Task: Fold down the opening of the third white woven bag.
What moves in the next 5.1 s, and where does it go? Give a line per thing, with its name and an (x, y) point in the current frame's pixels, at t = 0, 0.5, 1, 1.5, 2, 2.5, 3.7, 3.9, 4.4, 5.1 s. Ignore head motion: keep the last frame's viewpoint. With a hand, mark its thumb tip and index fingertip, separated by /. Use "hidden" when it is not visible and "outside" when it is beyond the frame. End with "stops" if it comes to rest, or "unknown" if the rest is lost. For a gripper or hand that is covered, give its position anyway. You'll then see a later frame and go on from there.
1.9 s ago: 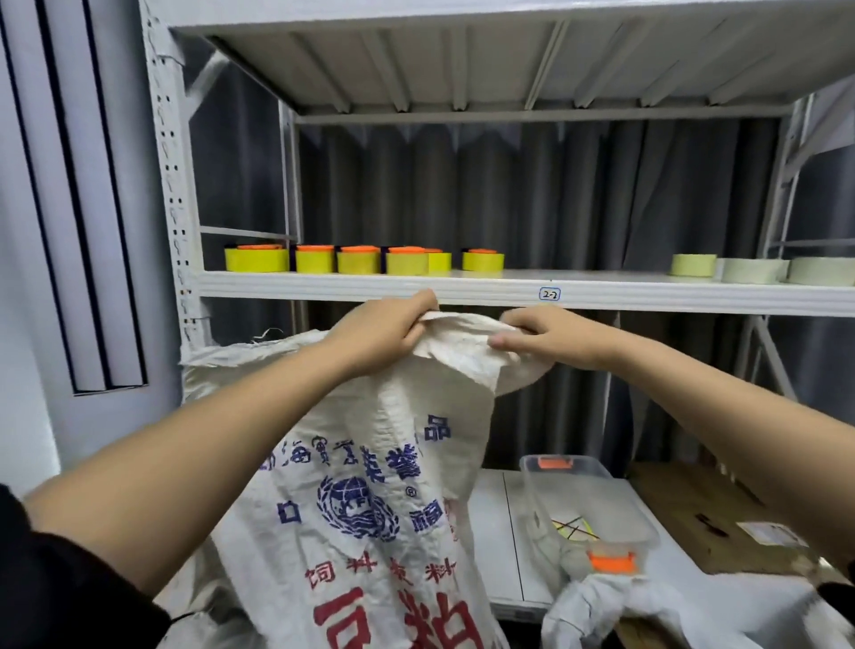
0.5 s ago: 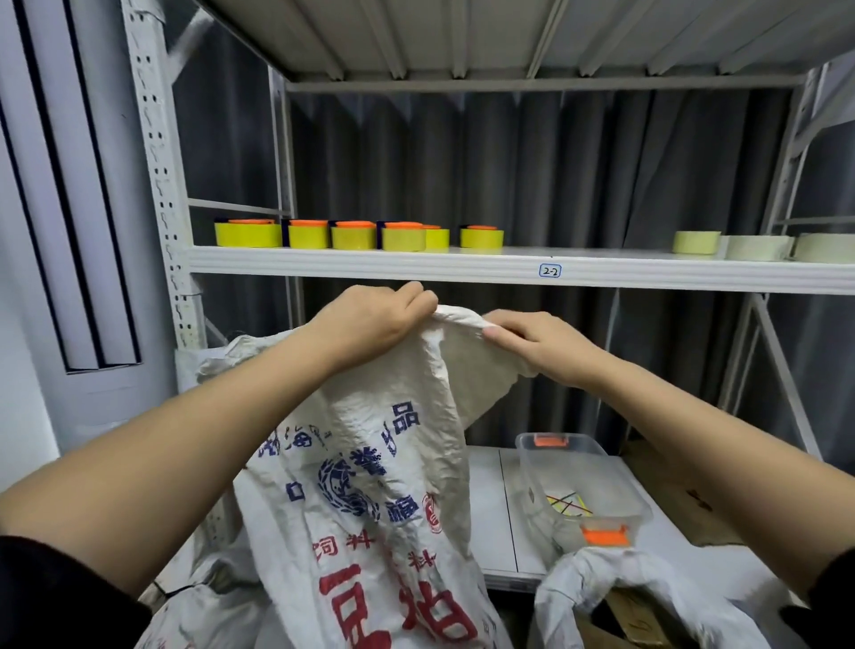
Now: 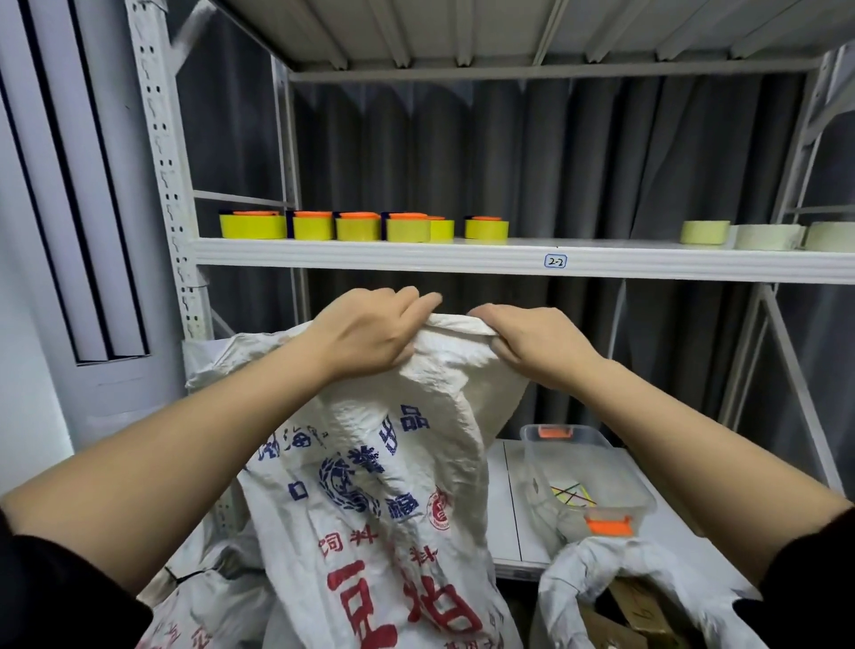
white woven bag with red and blue print: (374, 484) (377, 494) (379, 498) (375, 488) (376, 485) (385, 473) (393, 477) (395, 479) (397, 478) (392, 488)
left hand: (410, 329)/(424, 298) (446, 329)/(431, 350) (445, 333)/(432, 324) (433, 328)/(427, 325) (421, 336)/(420, 331) (358, 352)/(387, 331) (399, 369)/(401, 360) (412, 382)/(402, 364) (358, 357)/(371, 368) (362, 396)/(353, 389)
right hand: (485, 331)/(466, 311) (493, 320)/(492, 313) (483, 337)/(482, 332) (459, 337)/(466, 336) (491, 344)/(502, 338) (531, 358)/(494, 327) (435, 371)/(437, 357) (429, 378)/(434, 370) (426, 376)/(434, 388) (403, 388)/(410, 376)

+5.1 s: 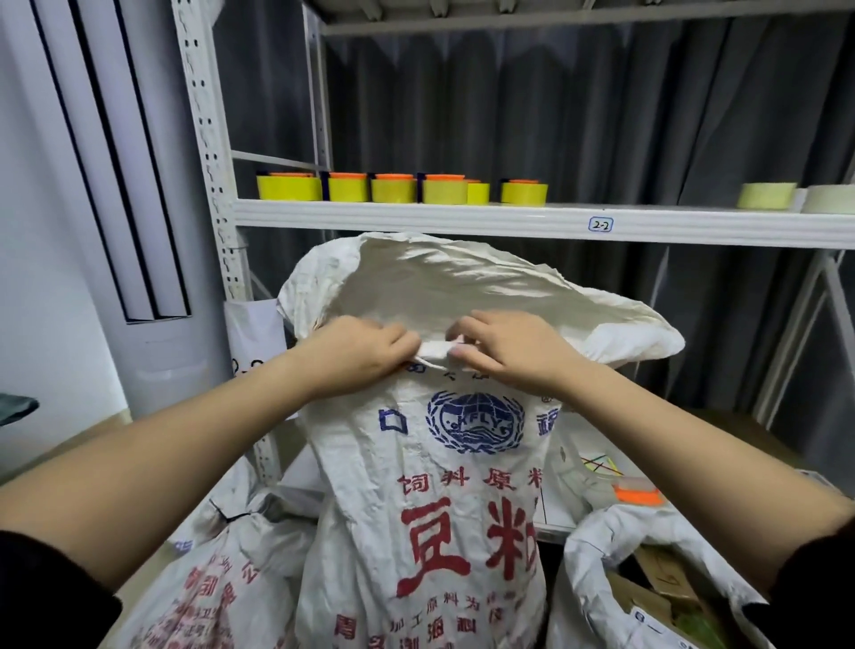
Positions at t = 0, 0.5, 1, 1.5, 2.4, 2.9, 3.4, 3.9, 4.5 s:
white woven bag with red and blue print: (434, 442) (438, 455) (453, 457) (454, 465) (449, 507) (454, 538) (444, 548) (445, 555) (459, 554)
left hand: (405, 353)/(397, 346) (389, 373)/(375, 354) (384, 346)/(371, 343) (375, 363)/(363, 325) (342, 388)/(345, 359) (352, 375)/(361, 381) (347, 369)/(373, 388) (355, 384)/(340, 381) (391, 393)/(366, 372)
right hand: (447, 346)/(452, 336) (435, 367)/(448, 366) (429, 356)/(434, 350) (410, 356)/(419, 342) (373, 328)/(371, 333) (379, 368)/(387, 366) (369, 360)/(376, 346) (361, 375)/(358, 376) (385, 367)/(379, 386)

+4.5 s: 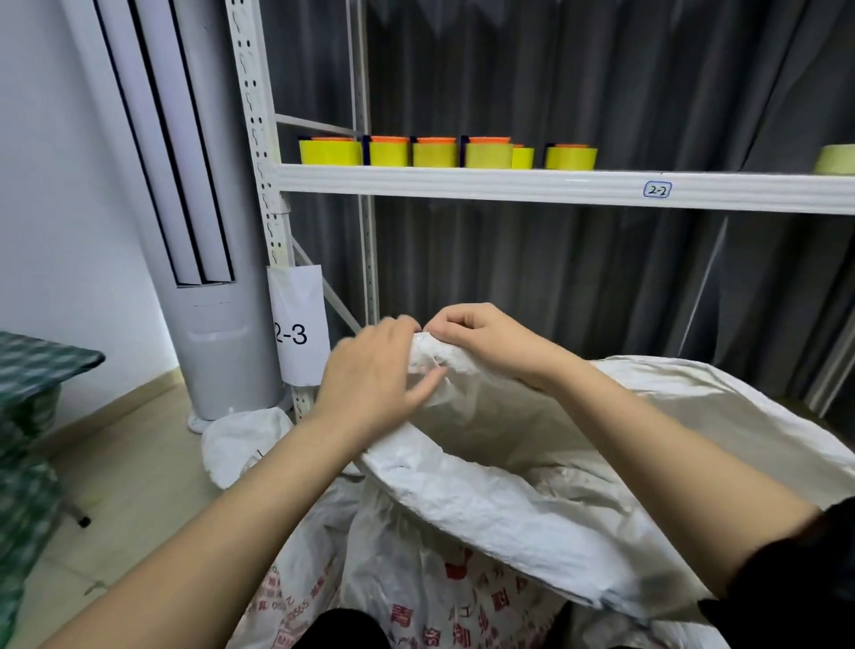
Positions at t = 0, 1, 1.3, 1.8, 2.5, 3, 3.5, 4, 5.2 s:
white woven bag with red and blue print: (501, 508) (509, 507) (519, 504) (529, 506) (537, 505) (533, 500) (511, 498) (502, 500) (504, 497)
left hand: (438, 353)/(413, 333) (426, 371)/(430, 321) (440, 332)/(423, 336) (470, 328)/(447, 335) (471, 324)/(448, 337) (509, 346)/(482, 348) (535, 346)/(512, 332) (533, 338)/(525, 325) (618, 343)/(605, 337)
right hand: (432, 328)/(425, 347) (472, 324)/(458, 346) (473, 333)/(476, 311) (494, 333)/(489, 331) (521, 346)/(526, 333) (527, 329)/(530, 341) (537, 328)/(535, 345) (558, 330)/(578, 355) (650, 353)/(652, 384)

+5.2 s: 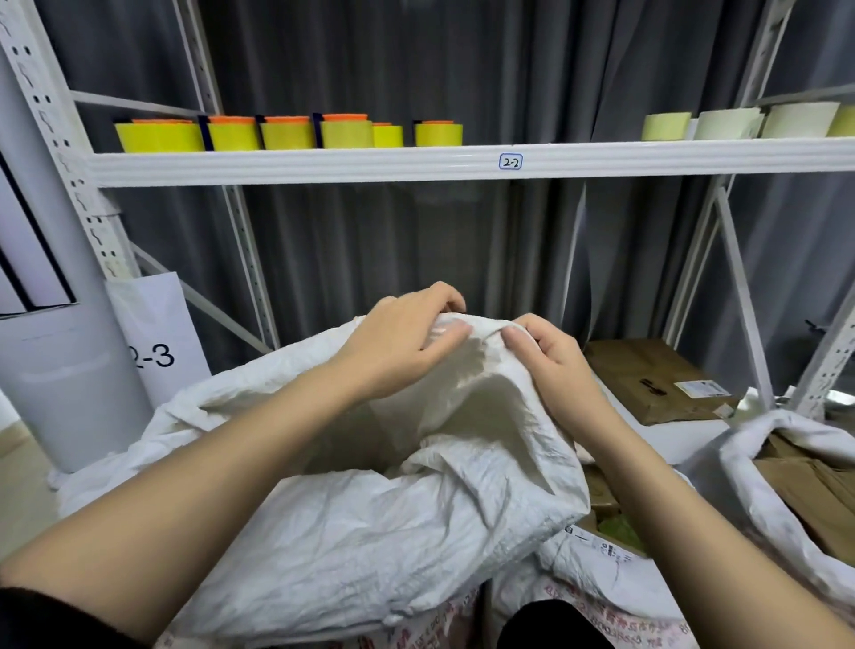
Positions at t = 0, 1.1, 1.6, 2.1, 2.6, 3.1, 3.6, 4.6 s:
white woven bag with red and blue print: (374, 502) (362, 511) (370, 516) (363, 517) (315, 490) (338, 492) (341, 488) (354, 482)
left hand: (468, 320)/(460, 315) (521, 315)/(481, 339) (544, 357)/(509, 360) (522, 309)/(501, 335) (451, 386)/(452, 328) (426, 342)/(423, 316) (383, 339)/(399, 319) (381, 364)/(369, 355)
right hand: (500, 326)/(506, 356) (525, 372)/(550, 352) (548, 365)/(515, 354) (521, 400)/(530, 357) (511, 321)/(511, 292) (508, 323)/(512, 289) (461, 335)/(424, 327) (464, 362)/(466, 352)

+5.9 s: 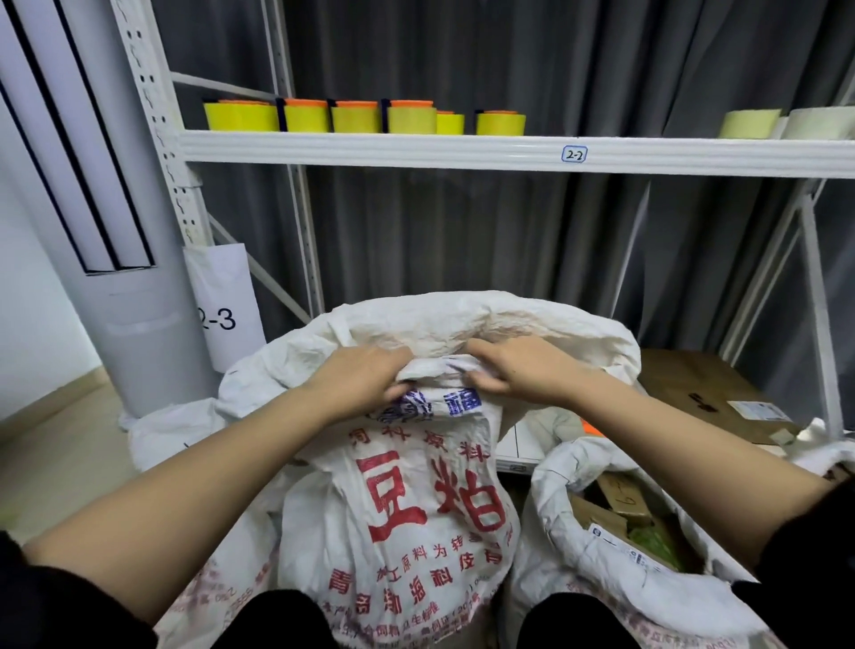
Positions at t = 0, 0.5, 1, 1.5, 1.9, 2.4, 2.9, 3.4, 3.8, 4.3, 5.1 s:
white woven bag with red and blue print: (407, 462) (403, 458) (400, 460) (400, 462) (406, 468) (399, 471) (398, 483) (395, 475) (395, 481) (392, 482) (408, 543)
left hand: (410, 375)/(406, 357) (421, 365)/(418, 366) (407, 339)/(409, 353) (354, 363)/(364, 365) (402, 375)/(410, 337) (367, 399)/(357, 388) (363, 412)/(351, 387) (345, 371)/(330, 389) (357, 378)/(336, 388) (340, 397)/(324, 363) (325, 455)/(331, 403)
right hand: (462, 373)/(466, 354) (516, 351)/(473, 331) (439, 367)/(441, 359) (484, 371)/(458, 354) (407, 385)/(402, 379) (442, 388)/(434, 380) (390, 415)/(395, 414) (389, 415)/(396, 394) (367, 418)/(374, 410) (389, 413)/(366, 400) (351, 400)/(348, 375)

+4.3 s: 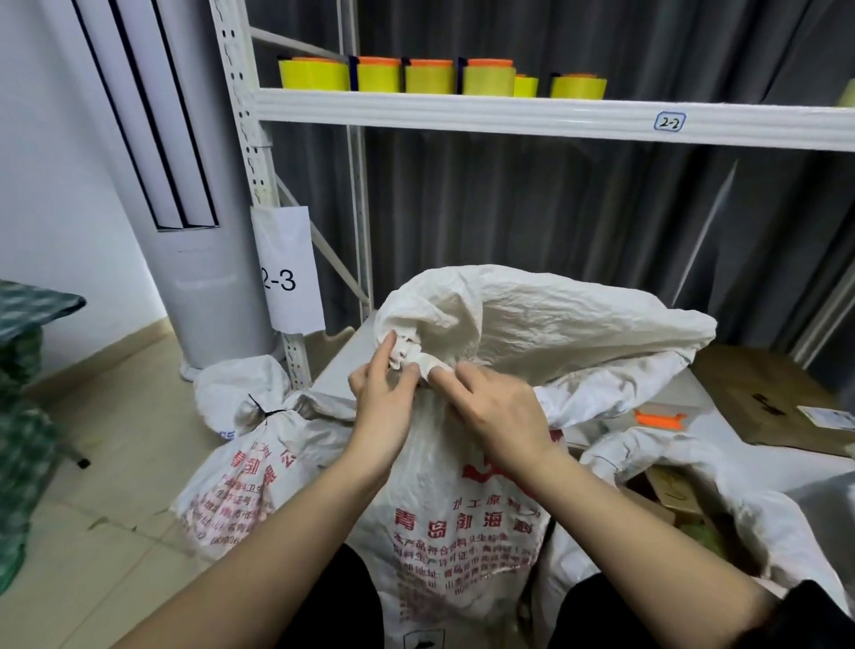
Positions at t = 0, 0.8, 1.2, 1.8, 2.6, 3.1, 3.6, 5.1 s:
white woven bag with red and blue print: (461, 448) (476, 507) (479, 509) (481, 511) (487, 486) (488, 467) (479, 468) (467, 482)
left hand: (414, 361)/(397, 327) (396, 416)/(405, 366) (421, 420)/(401, 382) (383, 387)/(403, 389) (395, 374)/(381, 377) (415, 336)/(403, 349) (449, 353)/(439, 328) (493, 339)/(484, 317)
right hand: (459, 381)/(440, 366) (427, 364)/(420, 340) (437, 352)/(447, 374) (441, 367)/(425, 371) (441, 349)/(442, 361) (442, 363)/(437, 318) (449, 332)/(440, 326) (492, 312)/(493, 308)

